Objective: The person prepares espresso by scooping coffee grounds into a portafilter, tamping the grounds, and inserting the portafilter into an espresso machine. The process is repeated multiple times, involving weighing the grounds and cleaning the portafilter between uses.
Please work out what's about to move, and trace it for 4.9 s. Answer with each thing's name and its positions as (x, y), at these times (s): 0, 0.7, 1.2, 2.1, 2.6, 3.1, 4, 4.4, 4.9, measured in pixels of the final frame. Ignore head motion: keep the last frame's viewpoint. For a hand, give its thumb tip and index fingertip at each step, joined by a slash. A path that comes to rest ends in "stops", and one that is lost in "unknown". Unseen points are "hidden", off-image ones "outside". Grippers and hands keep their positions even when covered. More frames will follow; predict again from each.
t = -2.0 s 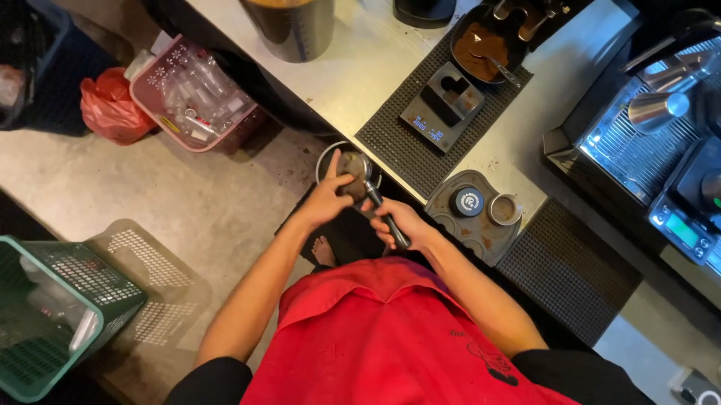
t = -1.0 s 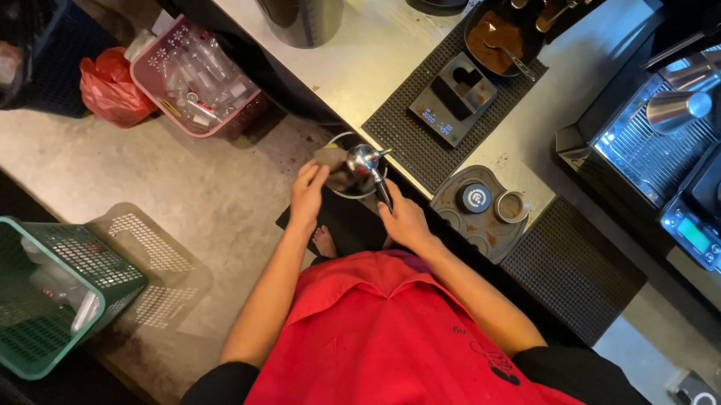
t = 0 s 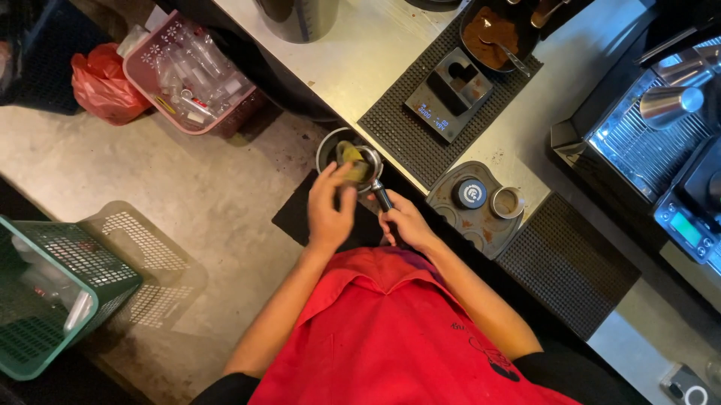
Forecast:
portafilter with black handle: (375, 183) (367, 172) (358, 172) (545, 230) (557, 231) (541, 224) (511, 104) (476, 81) (482, 86)
stained brown cleaning cloth: (351, 163) (348, 178) (332, 166) stops
metal dosing ring: (507, 202) (507, 202) (507, 202) (507, 202) (523, 195) (545, 205) (510, 80) (462, 66) (464, 69)
left hand: (352, 187)/(352, 174) (358, 180)/(351, 176) (267, 176)/(261, 184) (488, 215)/(511, 196) (511, 209)/(540, 181) (538, 239)/(559, 188) (444, 99)/(465, 38) (443, 99)/(461, 46) (401, 80)/(402, 54)
right hand: (382, 217)/(368, 203) (379, 204)/(378, 182) (372, 200)/(370, 175) (552, 247)/(548, 245) (567, 248)/(562, 245) (559, 240)/(554, 234) (521, 118)/(534, 114) (487, 87)/(499, 87) (446, 153)/(465, 129)

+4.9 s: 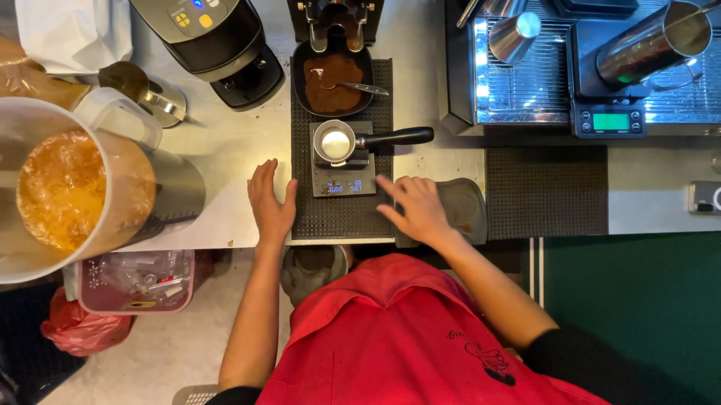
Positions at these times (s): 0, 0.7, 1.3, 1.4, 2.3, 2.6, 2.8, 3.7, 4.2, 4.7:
metal spoon: (360, 87) (360, 87) (359, 87) (360, 82) (362, 78) (345, 68) (339, 61) (368, 67) (368, 74) (368, 120)
right hand: (379, 208)/(376, 178) (398, 195)/(401, 177) (375, 98)/(390, 108) (378, 92)/(384, 101) (358, 85)/(385, 81) (356, 75)/(357, 73) (351, 63)/(344, 55) (385, 61)/(378, 62) (388, 64)/(380, 64) (391, 120)/(380, 116)

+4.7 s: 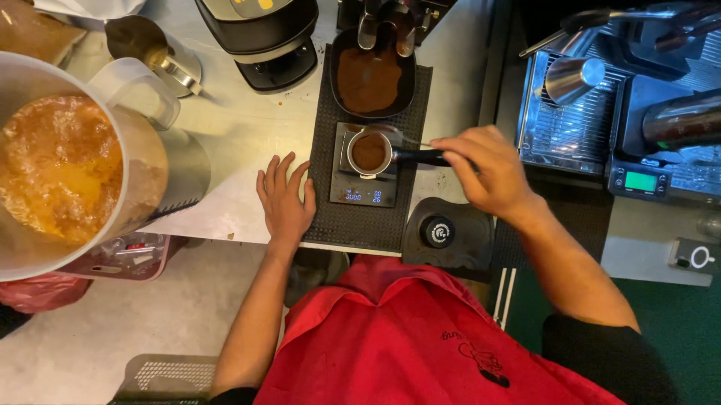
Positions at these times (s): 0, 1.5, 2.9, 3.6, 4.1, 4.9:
metal spoon: (419, 146) (415, 106) (422, 136) (402, 95) (423, 139) (392, 81)
left hand: (309, 179)/(308, 165) (310, 180)/(308, 165) (311, 180)/(309, 166) (311, 181)/(309, 167) (311, 180)/(309, 166) (389, 229)/(389, 228)
right hand: (445, 153)/(434, 146) (455, 99)/(444, 93) (463, 135)/(449, 125) (429, 89)/(418, 87) (467, 141)/(452, 131) (515, 217)/(522, 201)

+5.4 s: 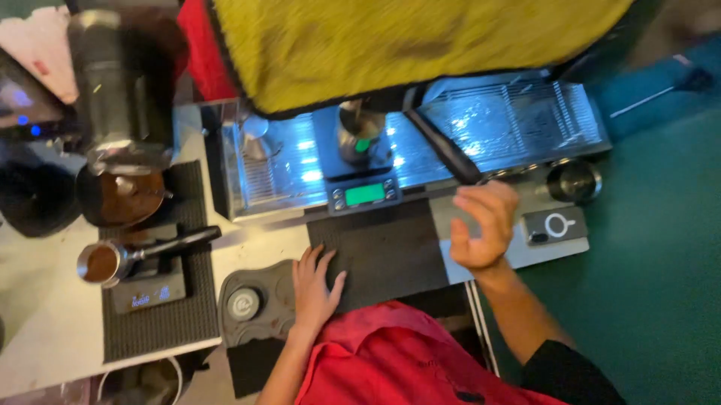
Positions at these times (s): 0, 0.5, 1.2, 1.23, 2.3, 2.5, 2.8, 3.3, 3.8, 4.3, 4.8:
portafilter with black handle: (133, 255) (133, 255) (133, 255) (133, 255) (254, 320) (297, 343) (308, 344) (311, 340) stops
metal dosing ring: (100, 263) (100, 263) (100, 263) (100, 263) (235, 304) (290, 324) (296, 329) (297, 328) (296, 283) stops
round black coffee distributor: (242, 304) (242, 304) (242, 304) (242, 304) (242, 304) (242, 304) (242, 304) (242, 304) (251, 297) (283, 339) (292, 326)
left hand: (341, 273)/(333, 253) (344, 263)/(333, 245) (228, 311)/(229, 305) (211, 318)/(212, 311) (133, 346)/(136, 338) (224, 343)/(226, 326) (287, 355)/(291, 316) (300, 351)/(302, 304) (252, 322)/(259, 286) (285, 365)/(285, 323) (299, 348)/(300, 309)
right hand: (449, 224)/(455, 202) (558, 212)/(556, 174) (272, 279)/(272, 284) (257, 278)/(257, 281) (252, 335)/(255, 356) (297, 365)/(297, 386) (308, 361)/(307, 377) (313, 356)/(316, 372) stops

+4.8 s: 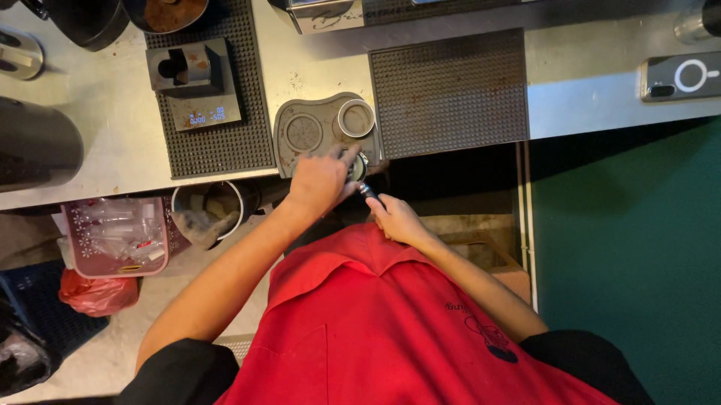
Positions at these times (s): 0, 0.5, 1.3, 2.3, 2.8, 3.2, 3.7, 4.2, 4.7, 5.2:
portafilter with black handle: (363, 186) (360, 183) (372, 192) (35, 7) outside outside (80, 55) (480, 88) outside outside
round black coffee distributor: (349, 166) (330, 153) (303, 135) stops
left hand: (357, 186)/(359, 148) (339, 170)/(342, 135) (393, 208)/(388, 180) (172, 127)/(154, 110) (173, 129)/(158, 111) (169, 128)/(159, 112) (159, 132)/(155, 111) (378, 118)/(380, 120) (541, 77)/(534, 75) (612, 25)/outside
right hand: (371, 199)/(374, 217) (372, 199)/(375, 216) (374, 203)/(376, 214) (72, 40)/(94, 50) (32, 15)/(66, 29) (34, 14)/(67, 28) (122, 88)/(145, 100) (481, 111)/(474, 127) outside outside

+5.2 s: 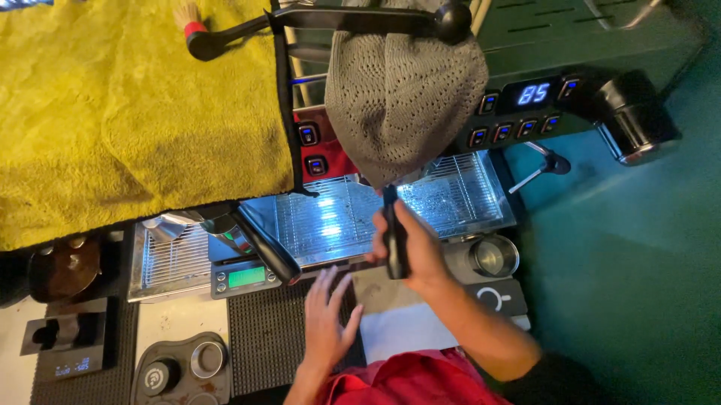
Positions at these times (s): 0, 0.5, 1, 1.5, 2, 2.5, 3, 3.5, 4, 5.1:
portafilter with black handle: (392, 214) (422, 207) (420, 215) (420, 215) (420, 215) (420, 215) (420, 215) (420, 215) (420, 215) hidden
portafilter with black handle: (259, 239) (259, 239) (259, 239) (259, 239) (259, 239) (259, 239) (259, 239) (259, 239) (163, 226) outside
black scale with green display: (242, 264) (242, 264) (238, 256) (277, 252) (366, 229) (372, 231) stops
steel pitcher with green sticker: (229, 233) (229, 233) (227, 224) (267, 222) (365, 197) (368, 198) (368, 198) (368, 198) (368, 198) hidden
left hand: (360, 306)/(349, 276) (348, 290)/(349, 269) (228, 297)/(204, 268) (254, 289)/(241, 257) (352, 271)/(334, 242) (377, 313)/(360, 288) (373, 317)/(360, 292) (359, 325)/(354, 306) (191, 320)/(190, 308) outside
right hand: (398, 204)/(379, 197) (447, 192)/(416, 207) (268, 293)/(257, 269) (311, 270)/(321, 243) (410, 254)/(406, 225) (408, 305)/(403, 288) (496, 223)/(526, 170) (319, 282)/(308, 244) (162, 218)/(178, 204) outside

